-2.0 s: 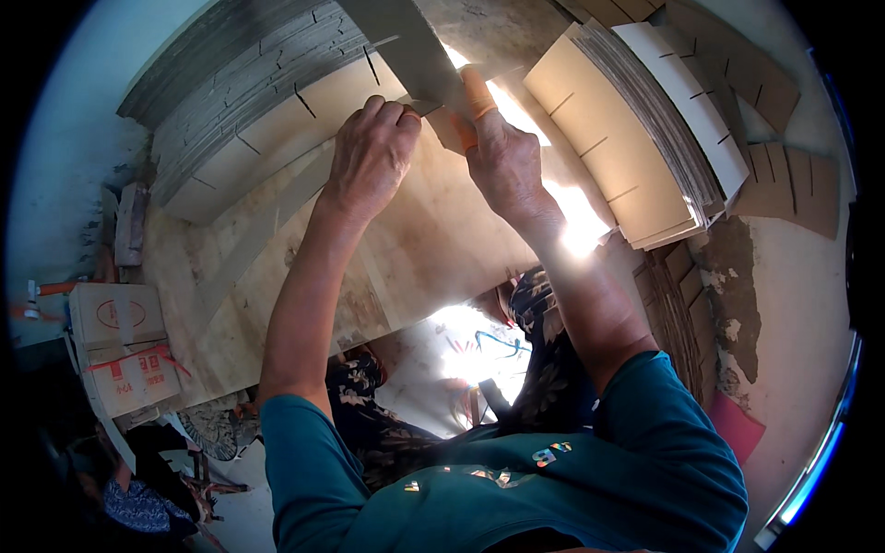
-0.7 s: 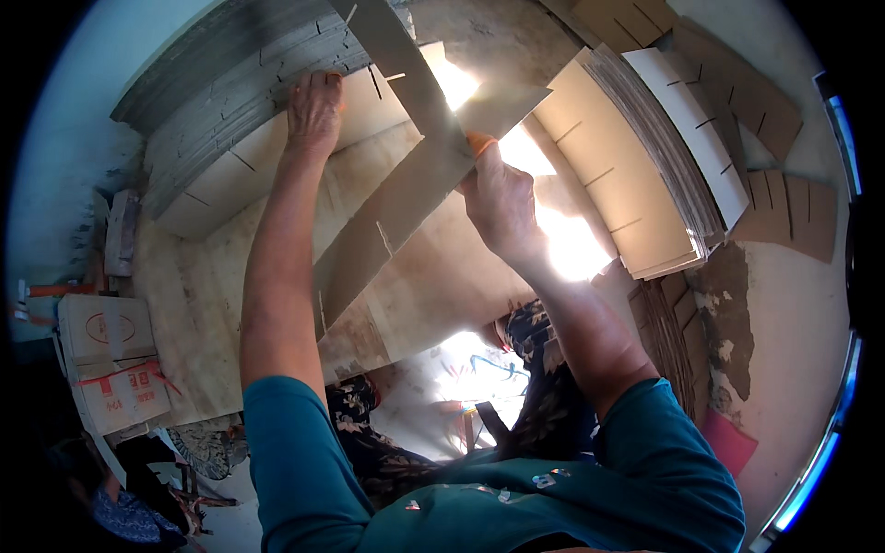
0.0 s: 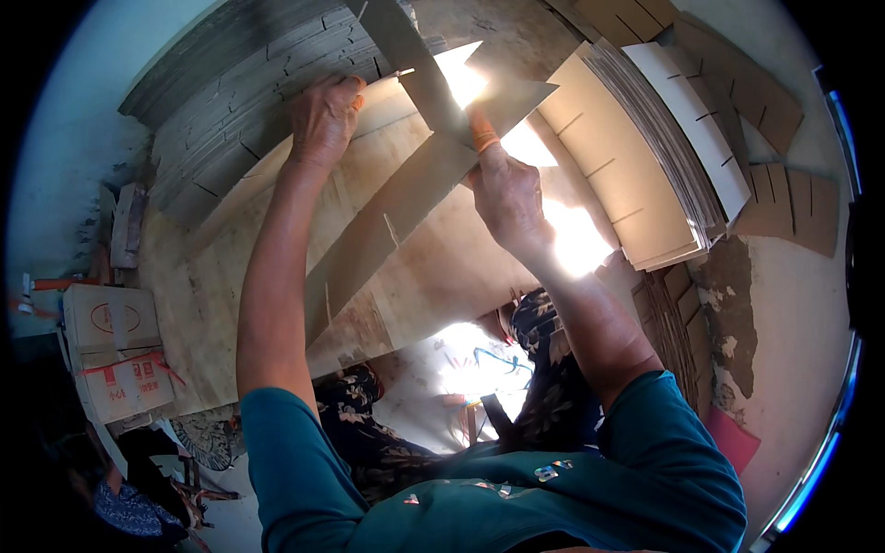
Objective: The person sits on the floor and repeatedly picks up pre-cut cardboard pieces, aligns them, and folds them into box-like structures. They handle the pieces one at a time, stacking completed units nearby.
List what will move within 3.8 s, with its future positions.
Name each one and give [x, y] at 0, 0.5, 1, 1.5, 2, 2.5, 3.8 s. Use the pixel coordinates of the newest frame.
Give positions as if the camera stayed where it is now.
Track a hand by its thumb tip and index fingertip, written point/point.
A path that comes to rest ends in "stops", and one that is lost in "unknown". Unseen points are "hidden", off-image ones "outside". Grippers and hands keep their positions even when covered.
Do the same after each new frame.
short slotted cardboard strip: [419, 72] [437, 73] [423, 70] [416, 74] [418, 79] [435, 93] [440, 114]
long slotted cardboard strip: [397, 205] [401, 207] [396, 207] [401, 205] [398, 205] [410, 225] [415, 251]
long slotted cardboard strip: [283, 155] [306, 132] [359, 159] [363, 159] [368, 169] [377, 185] [387, 216]
long slotted cardboard strip: hidden hidden [301, 132] [281, 141] [273, 148] [282, 154] [281, 165]
left hand: [360, 99]/[359, 86] [386, 101]/[392, 92] [328, 72]/[315, 56] [342, 88]/[338, 74] [333, 83]/[329, 72] [343, 97]/[338, 88] [347, 105]/[346, 88]
right hand: [478, 159]/[474, 114] [493, 165]/[483, 112] [491, 168]/[481, 126] [488, 169]/[482, 137] [477, 164]/[482, 161] [493, 191]/[491, 171] [504, 205]/[510, 199]

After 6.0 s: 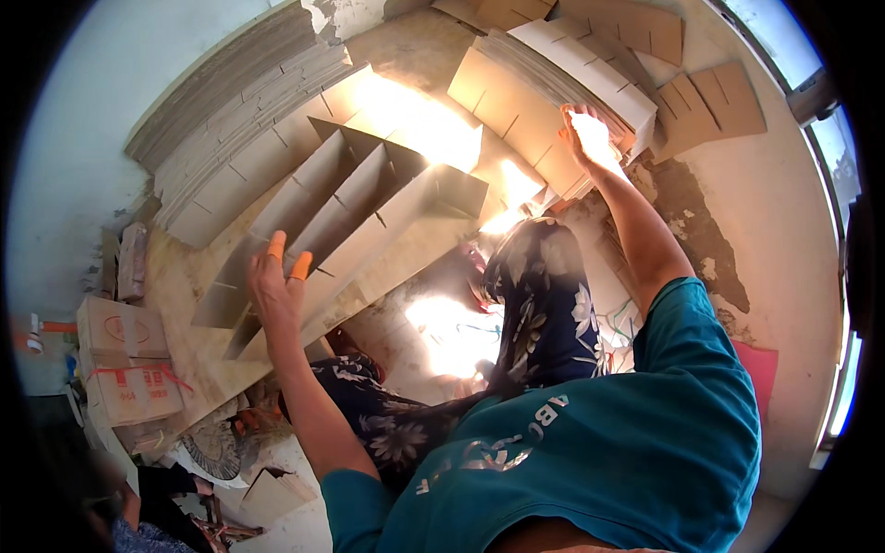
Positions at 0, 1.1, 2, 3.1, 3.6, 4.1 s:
long slotted cardboard strip: [353, 256] [364, 246] [369, 248] hidden [331, 298] [323, 293]
short slotted cardboard strip: [514, 118] [497, 78] [346, 150] [354, 172] [353, 186] [347, 182]
left hand: [301, 257]/[286, 238] [357, 256]/[349, 251] [362, 255]/[354, 249] unknown
right hand: [562, 131]/[564, 114] [529, 72]/[537, 54] [404, 136]/[374, 106] [398, 157]/[367, 130] [387, 174]/[360, 153] [386, 177]/[360, 158]

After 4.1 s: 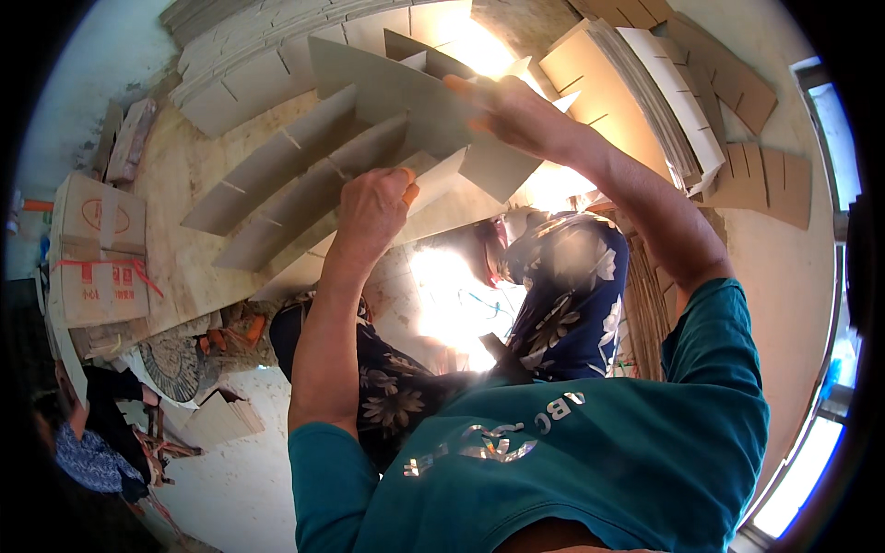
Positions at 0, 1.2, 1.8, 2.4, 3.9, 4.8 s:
long slotted cardboard strip: [353, 221] [425, 190] [419, 191] [386, 216] [387, 210] [405, 207]
short slotted cardboard strip: [422, 108] [424, 129] stops
short slotted cardboard strip: [608, 104] [608, 104] [641, 108] [378, 149] [353, 158] [325, 171]
left hand: [412, 191]/[407, 179] [389, 206]/[381, 176] [372, 214]/[358, 190] [373, 215]/[367, 208] [376, 212]/[371, 204] [375, 212]/[371, 199]
right hand: [470, 119]/[448, 88] [615, 116]/[625, 89] [646, 104]/[660, 110] [427, 121]/[408, 87] [397, 136]/[375, 106] [379, 189]/[376, 183]

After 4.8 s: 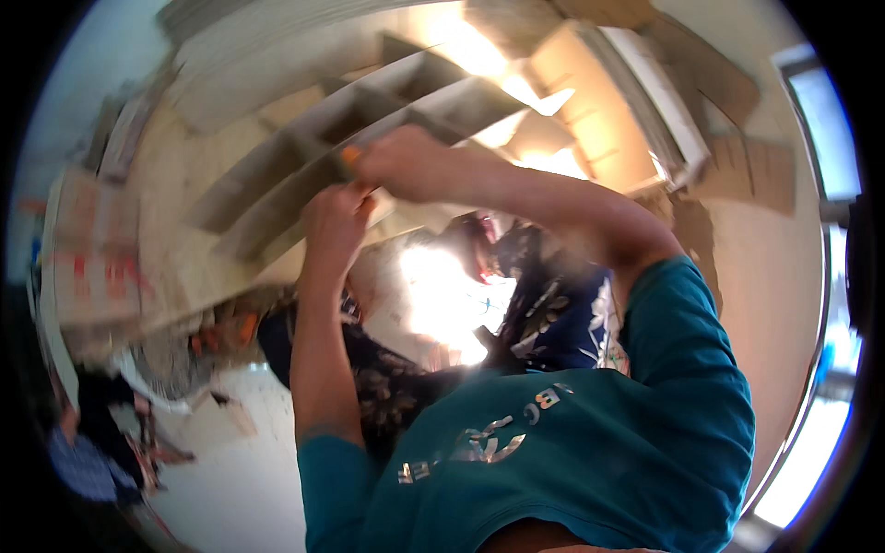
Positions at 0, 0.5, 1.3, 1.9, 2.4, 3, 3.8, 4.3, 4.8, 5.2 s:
short slotted cardboard strip: [463, 80] [463, 80] [463, 80] [463, 80] [463, 80] [463, 80] [463, 80] [440, 67] [386, 189] [366, 185]
long slotted cardboard strip: [401, 196] [423, 176] [414, 176] [328, 242] [326, 238] [330, 239] [388, 208] [389, 206] hidden hidden
long slotted cardboard strip: [311, 131] [311, 131] [311, 131] [311, 131] [311, 131] [311, 131] [311, 131] [284, 146] hidden hidden
short slotted cardboard strip: [325, 159] [367, 170] [367, 170] [367, 170] [367, 170] [367, 170] [367, 170] [342, 149] hidden hidden
short slotted cardboard strip: [588, 111] [588, 111] [618, 67] [293, 168] [282, 179] [283, 184] [273, 195] [272, 182] hidden hidden
left hand: [372, 201]/[368, 189] [328, 215]/[312, 185] [300, 253]/[284, 224] [299, 258]/[294, 249] [301, 254]/[295, 244] [304, 247]/[300, 240] [308, 246]/[300, 232] [316, 231]/[289, 187] [327, 214]/[318, 196] [328, 193]/[325, 189]
right hand: [376, 178]/[373, 173] [603, 109]/[613, 94] [625, 83]/[641, 79] [333, 175]/[299, 116] [314, 186]/[280, 134] [319, 196]/[282, 151] [315, 214]/[306, 209] [338, 101]/[340, 56] [389, 198]/[373, 177] [387, 177]/[363, 163]

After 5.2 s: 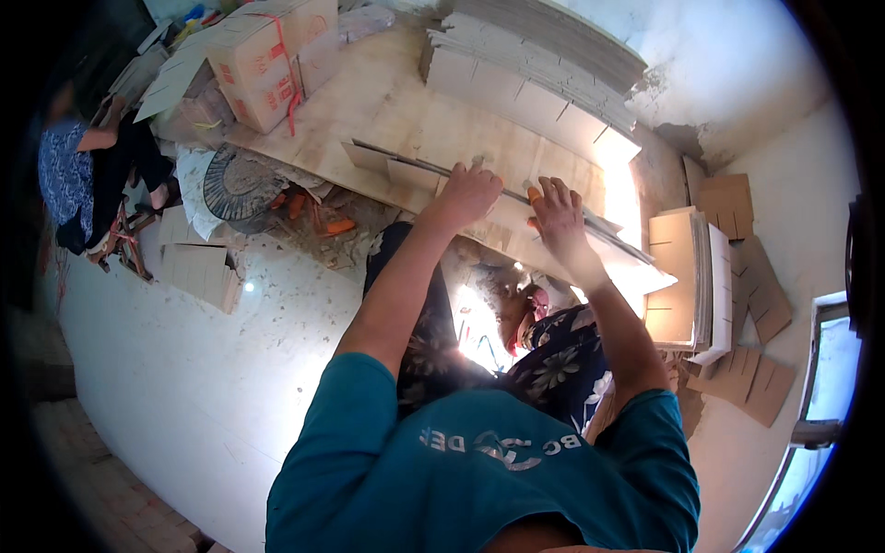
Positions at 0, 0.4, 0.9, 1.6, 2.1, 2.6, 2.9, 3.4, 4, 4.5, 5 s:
short slotted cardboard strip: [509, 210] [512, 224] [461, 110] [338, 119] [316, 137] stops
short slotted cardboard strip: [672, 276] [672, 276] [672, 276] [672, 276] [663, 275] [684, 268] [678, 206] [641, 169] [644, 162] stops
long slotted cardboard strip: [536, 108] [536, 108] [536, 108] [536, 108] [536, 108] [536, 108] [536, 108] [536, 108] [540, 123] [549, 129] [567, 145]
left hand: [491, 192]/[491, 188] [488, 204]/[492, 199] [368, 174]/[373, 154] [342, 155]/[323, 151] [507, 200]/[502, 186] [496, 211]/[492, 196] [528, 173]/[532, 151] [570, 123]/[582, 102] [574, 135]/[583, 129] [586, 151]/[589, 152] [606, 175]/[617, 175]
right hand: [535, 214]/[533, 192] [548, 223]/[534, 202] [555, 214]/[550, 187] [667, 291]/[678, 278] [675, 301]/[690, 298] [700, 288]/[703, 296] [685, 226]/[696, 229] [646, 192]/[666, 184] [647, 180]/[671, 170] [649, 179]/[672, 169] [645, 183]/[663, 172]

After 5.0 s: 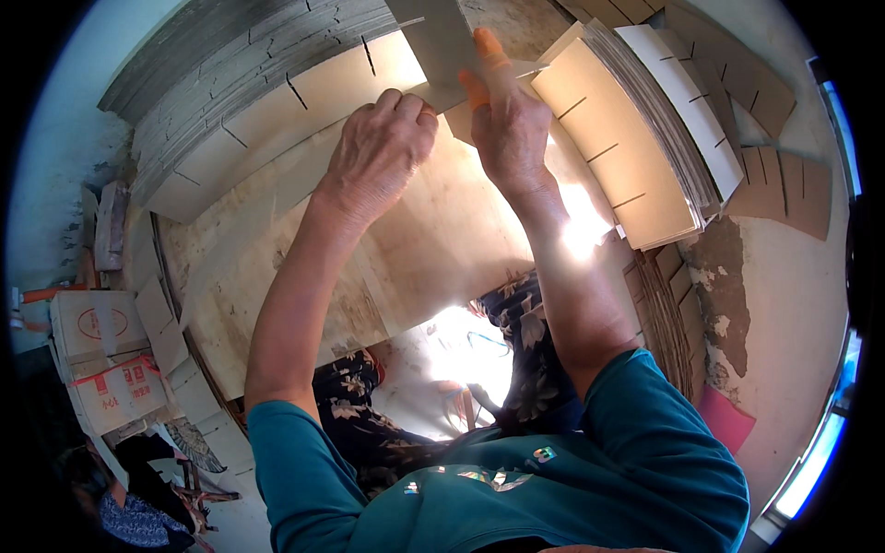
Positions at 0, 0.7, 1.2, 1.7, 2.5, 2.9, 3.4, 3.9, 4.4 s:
short slotted cardboard strip: [442, 48] [419, 39] [403, 41] [407, 47] [409, 49] [410, 47] [413, 51] [423, 57] [431, 58]
long slotted cardboard strip: [311, 173] [385, 168] [383, 170] [379, 183] [388, 182] [390, 181] [390, 186] [399, 195] [404, 193]
long slotted cardboard strip: [270, 124] [270, 124] [262, 123] [260, 145] [263, 132] [263, 135] [269, 138] [293, 132] [313, 152]
left hand: [408, 131]/[422, 116] [337, 84]/[321, 50] [320, 75]/[320, 58] [328, 83]/[326, 73] [325, 70]/[329, 61] [324, 80]/[320, 70] [333, 89]/[335, 72] [356, 82]/[358, 71] [392, 96]/[392, 86]
right hand: [474, 81]/[487, 39] [456, 86]/[455, 70] [444, 101]/[448, 62] [450, 108]/[457, 59] [456, 108]/[458, 60] [455, 110]/[460, 61] [460, 114]/[464, 66] [470, 121]/[471, 75] [470, 126]/[469, 82]

